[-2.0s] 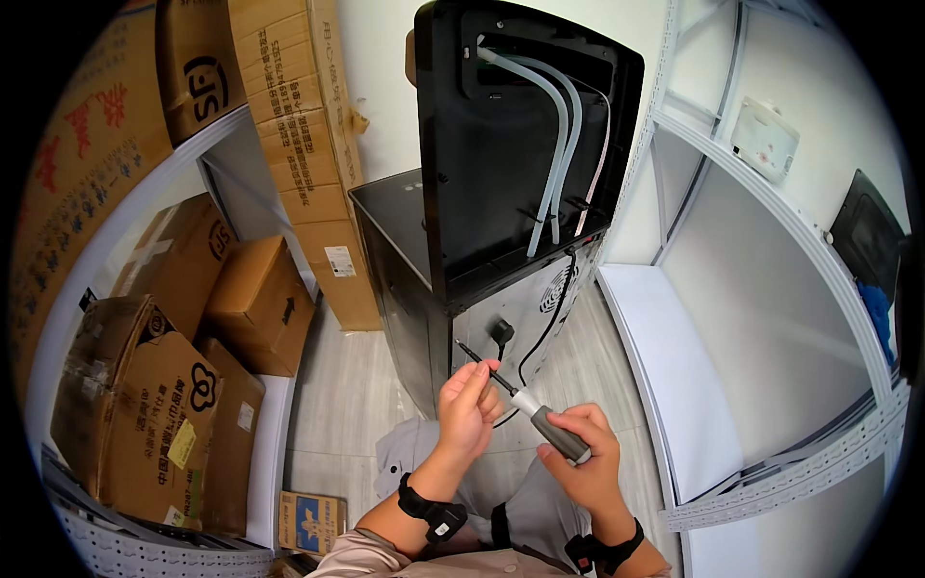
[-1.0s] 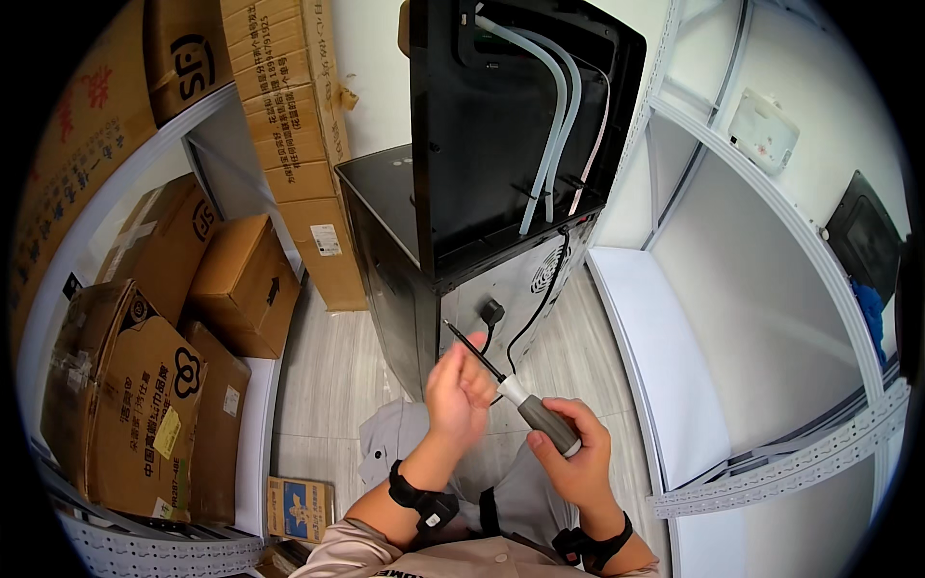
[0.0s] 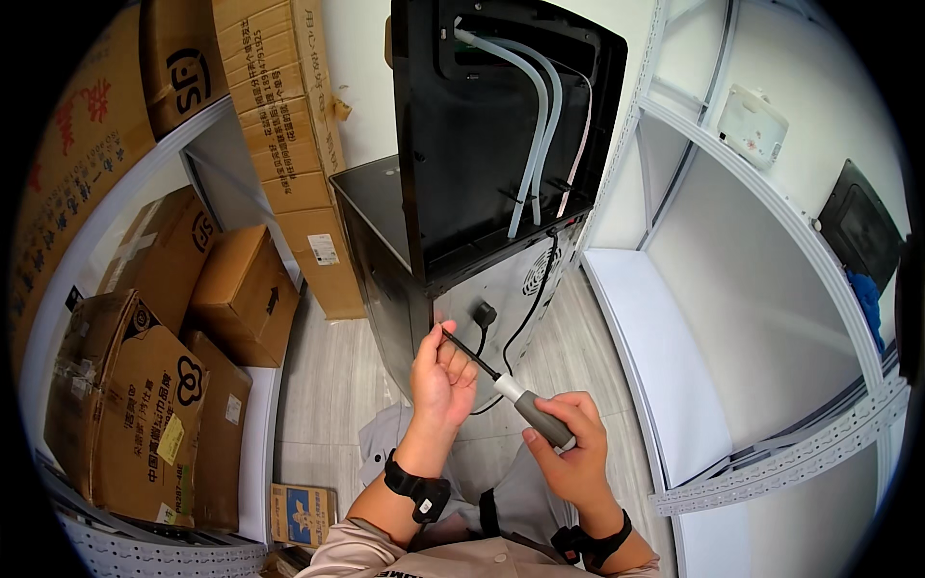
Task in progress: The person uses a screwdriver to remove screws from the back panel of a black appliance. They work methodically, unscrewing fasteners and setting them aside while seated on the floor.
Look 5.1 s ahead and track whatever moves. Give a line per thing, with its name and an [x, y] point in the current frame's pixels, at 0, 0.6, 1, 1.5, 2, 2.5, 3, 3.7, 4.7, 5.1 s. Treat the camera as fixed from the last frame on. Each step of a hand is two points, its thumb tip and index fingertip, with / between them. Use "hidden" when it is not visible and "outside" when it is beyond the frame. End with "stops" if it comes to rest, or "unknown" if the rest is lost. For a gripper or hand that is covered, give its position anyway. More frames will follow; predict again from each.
gray-handled screwdriver: [512, 390] [518, 394] [543, 414] [556, 425] [537, 452] [520, 447] [501, 412] [486, 415] stops
handful of small screws: hidden hidden [450, 393] [458, 421] hidden hidden hidden hidden hidden hidden
left hand: [436, 327]/[449, 329] [437, 329]/[444, 334] [438, 359]/[441, 379] [448, 396]/[447, 410] [460, 397]/[480, 417] [472, 409]/[495, 412] [468, 382]/[486, 390] [463, 387]/[474, 394] stops
right hand: [532, 431]/[539, 403] [539, 435]/[548, 406] [569, 447]/[581, 418] [580, 461]/[593, 435] [555, 484]/[569, 460] [538, 487]/[555, 463] [515, 452]/[527, 420] [503, 451]/[506, 417] [504, 447]/[507, 418] [504, 443]/[496, 422]

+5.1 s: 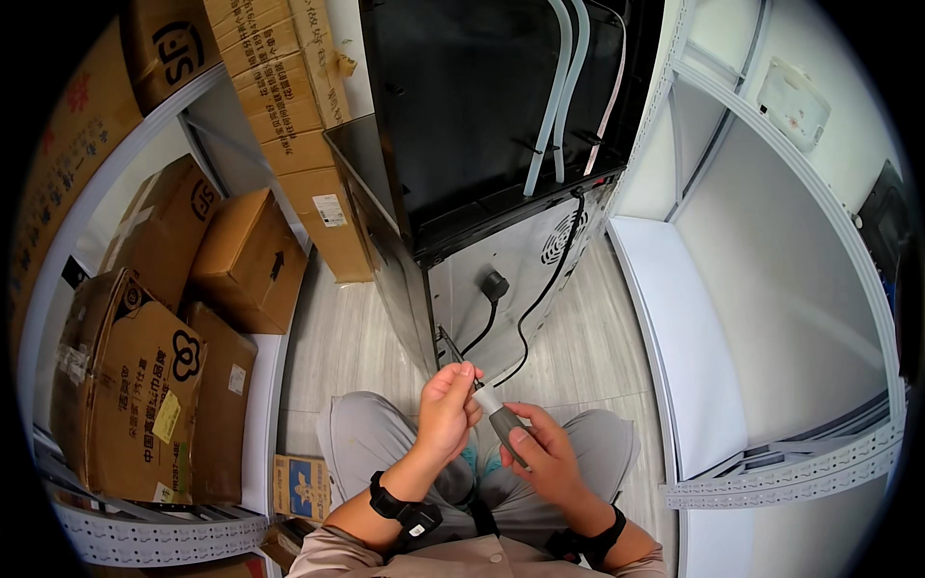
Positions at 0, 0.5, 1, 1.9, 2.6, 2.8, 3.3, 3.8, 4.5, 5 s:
right hand: [509, 437]/[502, 411] [516, 444]/[530, 404] [505, 447]/[510, 415] [509, 449]/[525, 409] [511, 446]/[523, 401] [512, 446]/[528, 396] [510, 444]/[528, 409] [516, 440]/[521, 411] [516, 441]/[523, 412] [510, 448]/[530, 407]

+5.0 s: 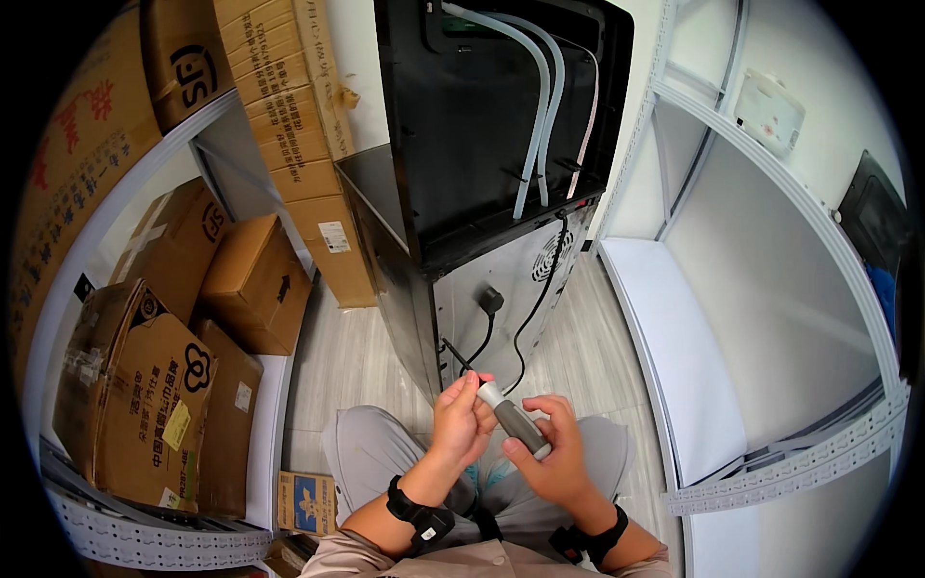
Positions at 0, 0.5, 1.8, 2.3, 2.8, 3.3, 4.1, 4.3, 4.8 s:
gray-handled screwdriver: [494, 397] [492, 399] [495, 400] [497, 397] [499, 394] [501, 394] [506, 401] [516, 416] [511, 433]
left hand: [470, 372]/[487, 379] [468, 370]/[489, 385] [468, 372]/[489, 380] [473, 370]/[489, 381] [460, 365]/[479, 367] [438, 343]/[454, 338] [440, 346]/[450, 348] [448, 361]/[455, 365] [450, 369]/[462, 384]
right hand: [509, 444]/[525, 406] [510, 443]/[513, 414] [513, 442]/[521, 414] [516, 435]/[526, 408] [520, 434]/[529, 408] [522, 433]/[531, 408] [527, 438]/[536, 413] [540, 446]/[547, 424] [532, 459]/[532, 440]

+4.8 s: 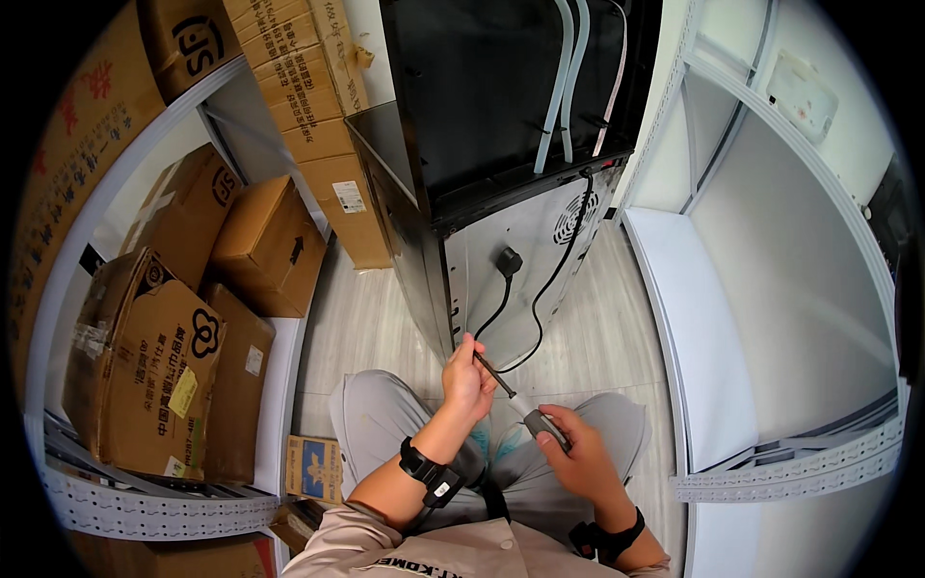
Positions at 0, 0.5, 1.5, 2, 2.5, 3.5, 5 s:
gray-handled screwdriver: [523, 406] [519, 389] [505, 381] stops
left hand: [463, 334]/[475, 350] [462, 357]/[470, 361] [474, 347]/[487, 353] [472, 344]/[484, 353] [478, 346]/[487, 360] [478, 350]/[490, 359] [484, 351]/[497, 361]
right hand: [544, 435]/[545, 414] [539, 420]/[540, 396] [524, 408]/[523, 389] [529, 399]/[512, 391] [519, 414]/[520, 387] [539, 396]/[521, 395] [531, 405]/[532, 385]

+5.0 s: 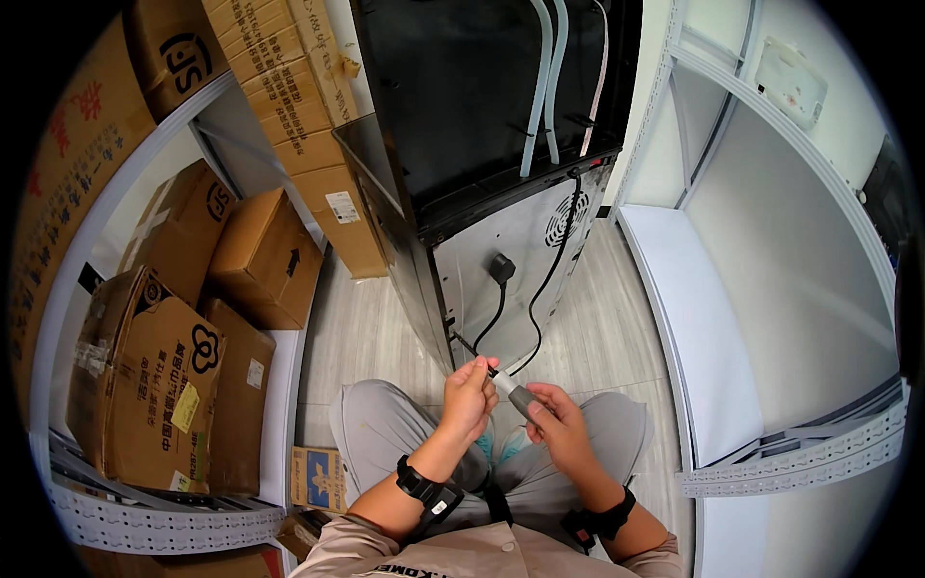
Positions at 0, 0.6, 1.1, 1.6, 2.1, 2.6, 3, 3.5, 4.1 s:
gray-handled screwdriver: [504, 383] [501, 384] [503, 386] [506, 382] [507, 386] [512, 393] [518, 410] [517, 398] [497, 403]
left hand: [480, 356]/[494, 366] [475, 351]/[488, 362] [471, 354]/[488, 355] [449, 336]/[464, 334] [450, 333]/[461, 333] [446, 341]/[452, 348] [450, 359]/[452, 374] [462, 374]/[471, 379] [462, 372]/[469, 386]
right hand: [530, 408]/[530, 388] [523, 417]/[529, 389] [528, 408]/[517, 399] [524, 415]/[527, 391] [525, 419]/[529, 395] [534, 423]/[536, 400] [546, 433]/[545, 413] [540, 420]/[536, 407] [516, 425]/[514, 413]

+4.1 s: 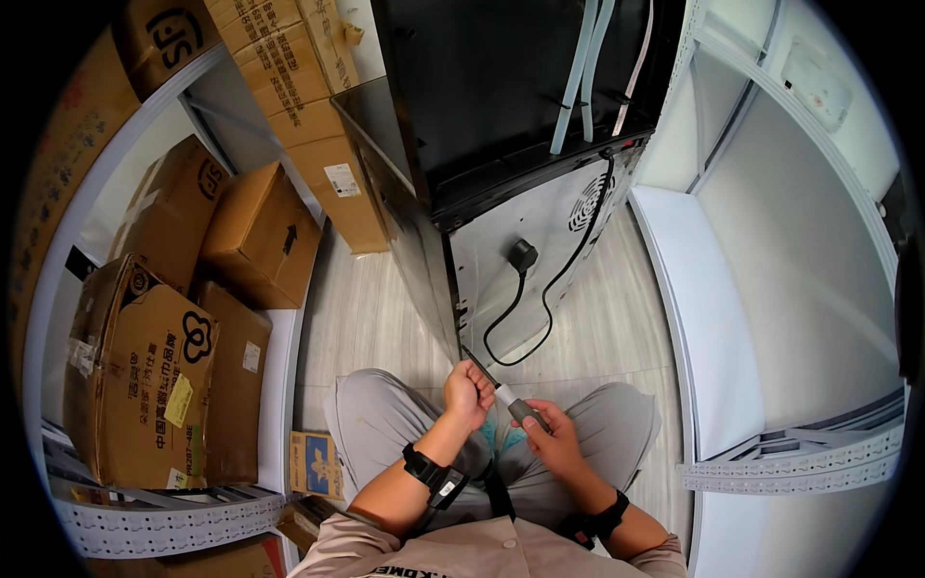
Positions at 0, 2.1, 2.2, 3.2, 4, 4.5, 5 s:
left hand: [469, 359]/[476, 375] [476, 354]/[489, 359] [475, 354]/[489, 359] [470, 347]/[481, 351] [464, 342]/[469, 337] stops

